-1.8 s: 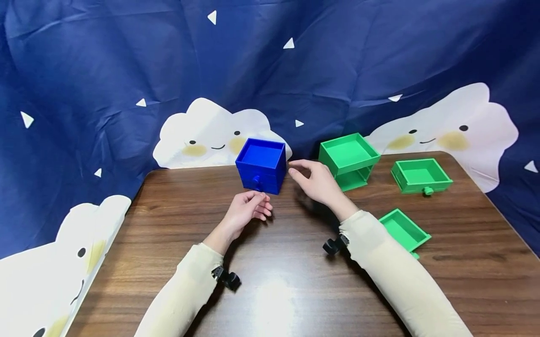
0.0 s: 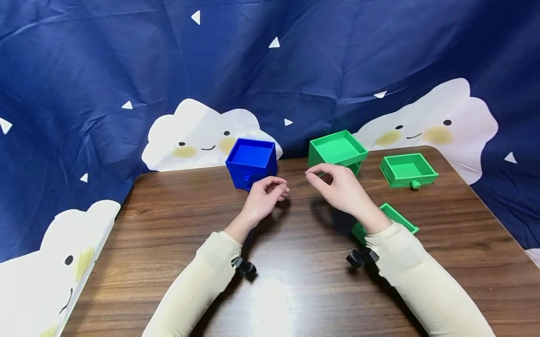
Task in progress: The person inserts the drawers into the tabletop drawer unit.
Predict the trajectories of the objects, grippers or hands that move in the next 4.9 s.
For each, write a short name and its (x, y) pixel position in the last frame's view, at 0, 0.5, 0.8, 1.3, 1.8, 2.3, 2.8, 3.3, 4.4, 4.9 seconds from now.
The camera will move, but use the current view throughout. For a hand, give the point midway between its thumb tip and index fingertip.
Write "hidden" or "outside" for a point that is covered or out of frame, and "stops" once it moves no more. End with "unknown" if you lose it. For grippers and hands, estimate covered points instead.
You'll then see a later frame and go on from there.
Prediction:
left hand: (292, 185) (301, 180) (305, 178) (311, 169) (316, 161) (322, 153) (328, 148) stops
right hand: (313, 174) (325, 178) (336, 179) (349, 186) (363, 196) (380, 205) (394, 214) (413, 223) (422, 243) (418, 245)

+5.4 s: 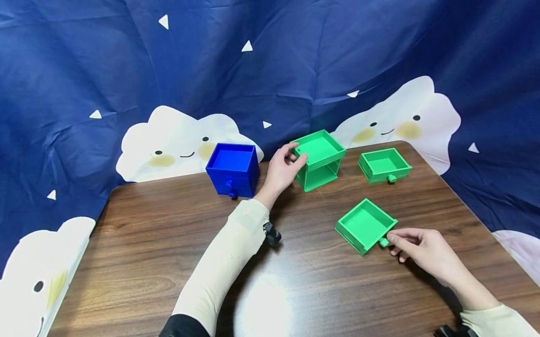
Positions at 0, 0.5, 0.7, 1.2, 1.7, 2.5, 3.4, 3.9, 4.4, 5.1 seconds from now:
green plastic drawer: (366, 226) (366, 226) (366, 225) (366, 226) (365, 225) (358, 217) (348, 205) (342, 199) (338, 196) (333, 190)
right hand: (393, 238) (389, 241) (387, 243) (386, 244) (386, 242) (376, 233) (365, 222) (358, 216) (353, 211) (349, 205)

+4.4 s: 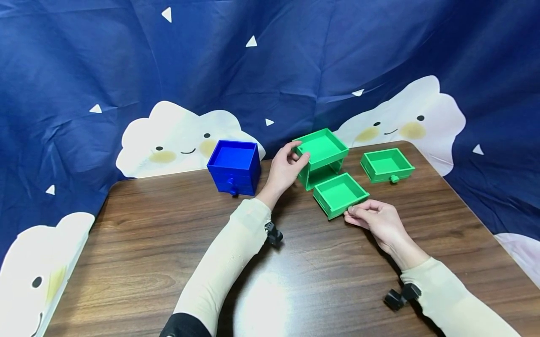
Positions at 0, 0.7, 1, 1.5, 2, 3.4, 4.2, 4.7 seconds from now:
green plastic drawer: (341, 196) (336, 190) (334, 188) (333, 187) (332, 184) (325, 178) (322, 175) (321, 173)
right hand: (355, 211) (352, 205) (349, 203) (347, 200) (344, 198) (336, 189) (333, 185) (332, 183)

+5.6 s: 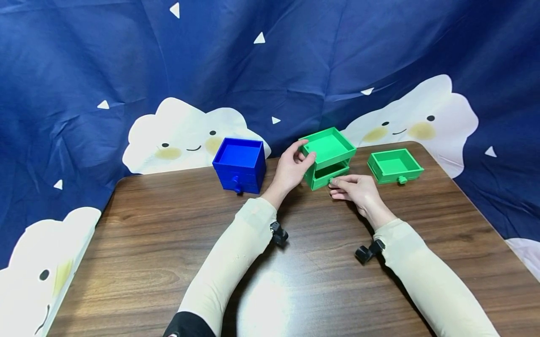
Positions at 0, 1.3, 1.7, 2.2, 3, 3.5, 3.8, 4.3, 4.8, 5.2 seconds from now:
right hand: (338, 180) (357, 187) (365, 188) (377, 188) (386, 188) (395, 188) (398, 188) (399, 187) (404, 184) (410, 182)

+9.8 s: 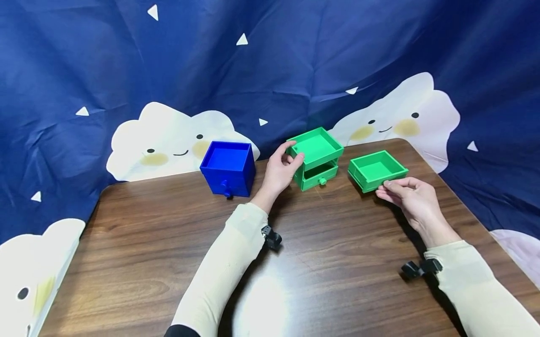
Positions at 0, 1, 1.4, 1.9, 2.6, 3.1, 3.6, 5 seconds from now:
green plastic drawer: (377, 171) (363, 175) (358, 177) (353, 178) (345, 179) (338, 177) (334, 177) (329, 175)
right hand: (391, 184) (378, 188) (373, 190) (369, 191) (361, 194) (354, 193) (350, 191) (345, 190)

